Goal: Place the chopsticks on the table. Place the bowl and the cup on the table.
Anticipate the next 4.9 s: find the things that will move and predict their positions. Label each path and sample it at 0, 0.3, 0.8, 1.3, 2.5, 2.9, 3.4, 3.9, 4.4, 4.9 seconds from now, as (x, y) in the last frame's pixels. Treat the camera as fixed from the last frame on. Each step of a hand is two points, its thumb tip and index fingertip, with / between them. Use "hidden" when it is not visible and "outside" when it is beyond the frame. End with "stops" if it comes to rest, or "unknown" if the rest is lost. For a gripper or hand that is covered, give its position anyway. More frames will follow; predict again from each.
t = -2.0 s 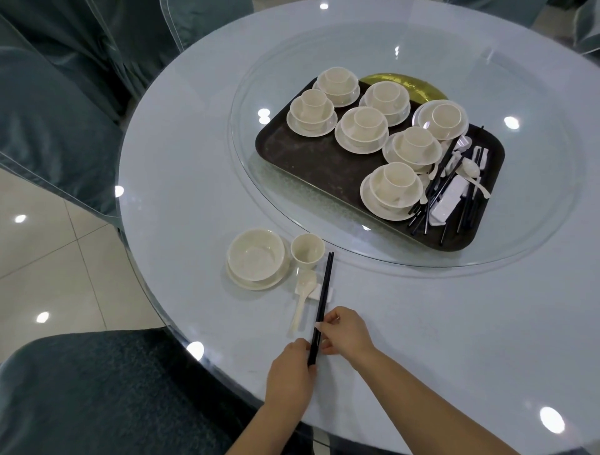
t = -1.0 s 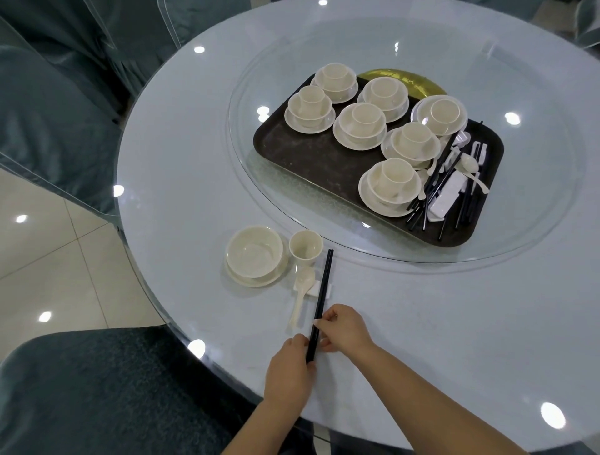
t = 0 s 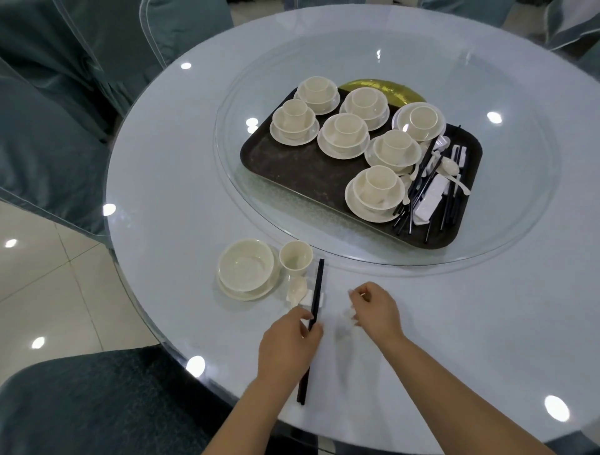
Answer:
round glass turntable: (386, 145) (386, 145) (393, 145) (383, 149) (366, 152) (363, 155) (349, 141) stops
dark brown serving tray: (362, 166) (362, 166) (370, 158) (385, 162) (400, 161) stops
white bowl with saucer: (375, 196) (375, 196) (375, 196) (375, 196) (466, 183) (460, 184) (452, 190) (448, 264) (472, 308) (477, 307)
small white cup: (380, 183) (380, 183) (380, 183) (380, 183) (380, 183) (468, 168) (460, 174) (453, 247) (479, 294) (483, 295)
left hand: (321, 318)/(313, 314) (342, 261)/(339, 259) (362, 237)/(351, 220) (358, 228)/(347, 210) (398, 238)/(386, 222) (399, 243)/(387, 220) (400, 240)/(387, 219) (430, 261)/(429, 242) (478, 307)/(494, 298) (447, 325)/(434, 303)
right hand: (351, 290)/(353, 299) (390, 261)/(397, 236) (412, 272)/(417, 240) (457, 254)/(465, 228) (502, 197)/(492, 197) (492, 199)/(485, 203) (477, 212)/(477, 214) (489, 279)/(501, 286) (505, 327)/(513, 333) (531, 334)/(525, 326)

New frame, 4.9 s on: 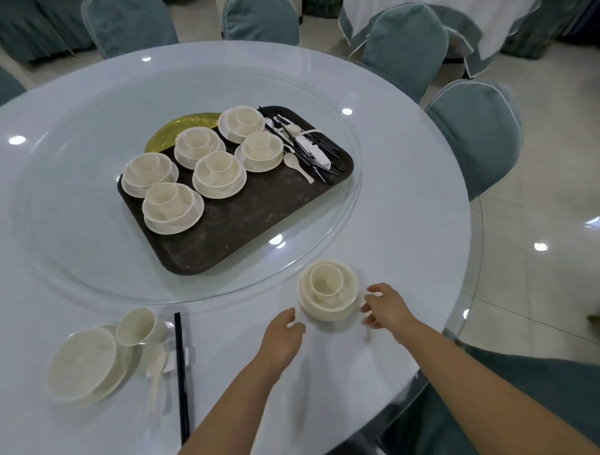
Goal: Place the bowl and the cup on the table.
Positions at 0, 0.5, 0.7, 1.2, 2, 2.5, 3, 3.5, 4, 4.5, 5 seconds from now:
round glass turntable: (187, 180) (187, 180) (187, 180) (187, 180) (187, 180) (187, 180) (187, 180) (187, 180) (187, 180) (230, 164) (236, 161)
white bowl with saucer: (328, 292) (328, 292) (328, 292) (328, 292) (328, 292) (328, 292) (328, 292) (328, 292) (328, 292) (331, 289) (335, 277)
left hand: (301, 325)/(292, 308) (324, 310)/(329, 315) (351, 301)/(359, 306) (496, 315)/(497, 312) (508, 280)/(516, 286) (539, 240)/(540, 242) (480, 246)/(476, 247) (460, 219)/(458, 220) (417, 255)/(416, 262) (354, 300)/(328, 324) (357, 281)/(337, 284)
right hand: (370, 297)/(367, 291) (377, 306)/(370, 309) (399, 302)/(391, 304) (533, 311)/(520, 316) (560, 270)/(548, 276) (583, 214)/(579, 222) (513, 213)/(508, 220) (479, 174)/(476, 182) (438, 176)/(436, 183) (366, 213)/(345, 212) (370, 208)/(340, 204)

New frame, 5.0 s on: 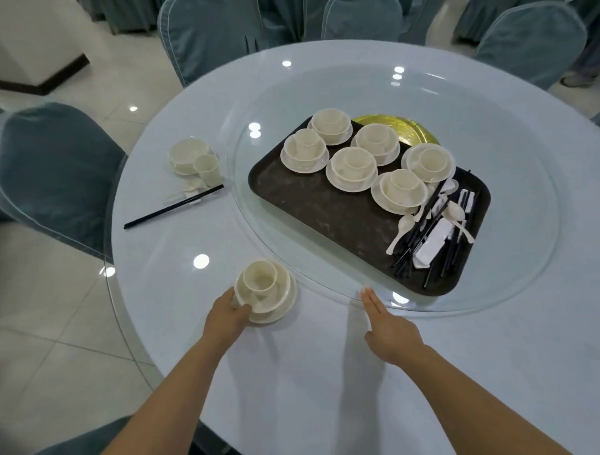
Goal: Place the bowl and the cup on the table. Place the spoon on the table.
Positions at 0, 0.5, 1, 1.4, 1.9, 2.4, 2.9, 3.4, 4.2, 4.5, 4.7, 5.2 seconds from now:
small white cup: (261, 279) (261, 286) (262, 286) (298, 284) (327, 309) (333, 311) stops
white chopstick rest: hidden hidden hidden hidden hidden hidden hidden (453, 253) (449, 272) (434, 283) (408, 308) (341, 358)
left hand: (252, 306)/(252, 292) (250, 315)/(250, 303) (247, 296)/(248, 278) (282, 291)/(281, 278) (322, 319)/(314, 305) (319, 283)/(321, 269) (373, 281)/(370, 278) (369, 283)/(364, 277) (392, 280)/(397, 277) (402, 287)/(402, 280) (388, 312)/(392, 305) (275, 363)/(276, 365)
right hand: (373, 329)/(364, 289) (354, 309)/(355, 284) (286, 299)/(278, 282) (323, 298)/(312, 278) (349, 322)/(336, 307) (438, 319)/(442, 289) (431, 318)/(432, 291) (452, 250)/(464, 230) (469, 263)/(466, 257) (457, 273)/(448, 270) (430, 301)/(424, 299) (359, 356)/(354, 354)

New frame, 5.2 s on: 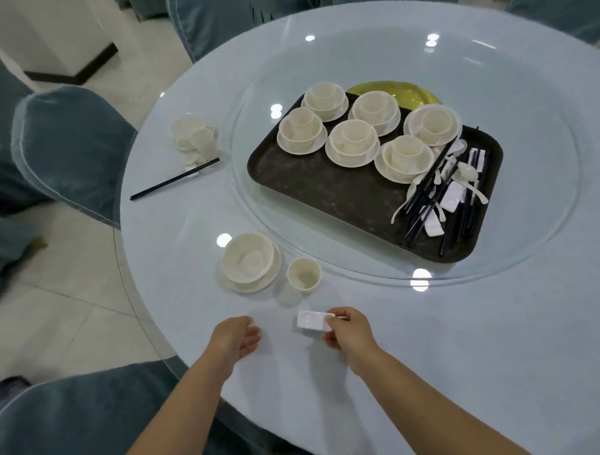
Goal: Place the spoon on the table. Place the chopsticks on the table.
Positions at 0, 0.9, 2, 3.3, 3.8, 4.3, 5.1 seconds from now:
small white cup: (304, 276) (304, 276) (293, 270) hidden (293, 268) stops
white chopstick rest: (316, 321) (298, 296) (305, 312) stops
black chopsticks: hidden hidden hidden hidden (428, 203) (427, 223) (354, 257)
left hand: (251, 322)/(253, 324) (221, 290)/(214, 277) (229, 304)/(213, 283) (334, 230)/(343, 223) (342, 252)/(353, 244) (355, 264)/(364, 254) (327, 316)/(336, 315)
right hand: (332, 319)/(327, 317) (311, 296)/(306, 296) (295, 285)/(304, 268) (420, 229)/(424, 243) (411, 223)/(411, 232) (401, 245)/(408, 256) (348, 259)/(343, 271)

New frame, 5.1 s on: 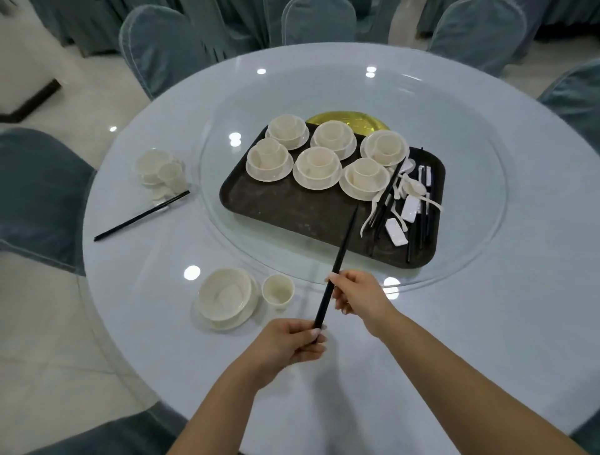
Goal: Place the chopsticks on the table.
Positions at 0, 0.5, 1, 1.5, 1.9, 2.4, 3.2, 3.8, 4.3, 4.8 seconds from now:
black chopsticks: (336, 272) (299, 336) (298, 362) (296, 364) (296, 368) (296, 366) (294, 367) stops
left hand: (318, 332)/(326, 330) (292, 366)/(296, 373) (294, 379)/(288, 373) (289, 386)/(286, 383) (290, 374)/(288, 369) (295, 359)/(291, 349) (294, 360)/(290, 357) (294, 360)/(291, 357) (295, 341)/(287, 341) (343, 277)/(340, 286)
right hand: (330, 275)/(326, 287) (294, 343)/(295, 356) (294, 362)/(297, 378) (295, 357)/(301, 371) (295, 362)/(301, 375) (303, 330)/(314, 323) (308, 337)/(305, 324) (308, 338)/(306, 324) (319, 338)/(317, 321) (380, 265)/(381, 259)

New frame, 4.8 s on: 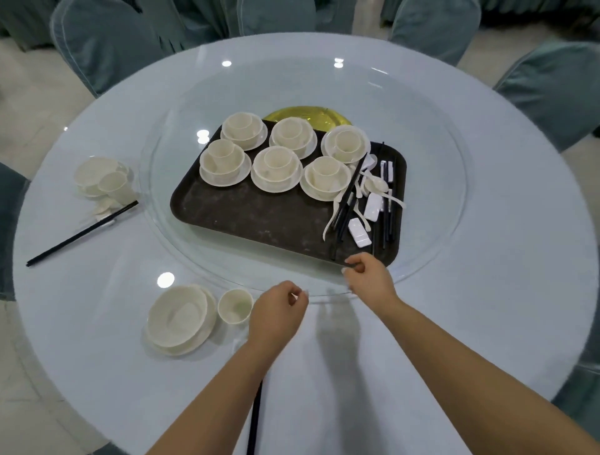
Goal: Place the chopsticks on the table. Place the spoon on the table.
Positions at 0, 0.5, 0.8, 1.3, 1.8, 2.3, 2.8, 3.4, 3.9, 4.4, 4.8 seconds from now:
white soup spoon: (332, 216) (332, 216) (333, 214) (328, 219) (322, 239) (240, 334) (236, 357) stops
left hand: (304, 288)/(301, 297) (321, 238)/(319, 230) (328, 233)/(322, 230) (318, 240)/(318, 241) (304, 261)/(304, 258) (243, 355)/(237, 369) (234, 380)/(237, 398) (237, 386)/(237, 401) (237, 376)/(236, 392) (197, 358)/(197, 358) (173, 348)/(182, 357)
right hand: (344, 270)/(345, 263) (364, 230)/(362, 226) (346, 234)/(346, 229) (352, 244)/(349, 243) (307, 250)/(307, 262) (235, 345)/(238, 360) (232, 371)/(226, 380) (243, 378)/(238, 385) (248, 315)/(260, 298) (246, 307)/(253, 292) (259, 307)/(259, 307)

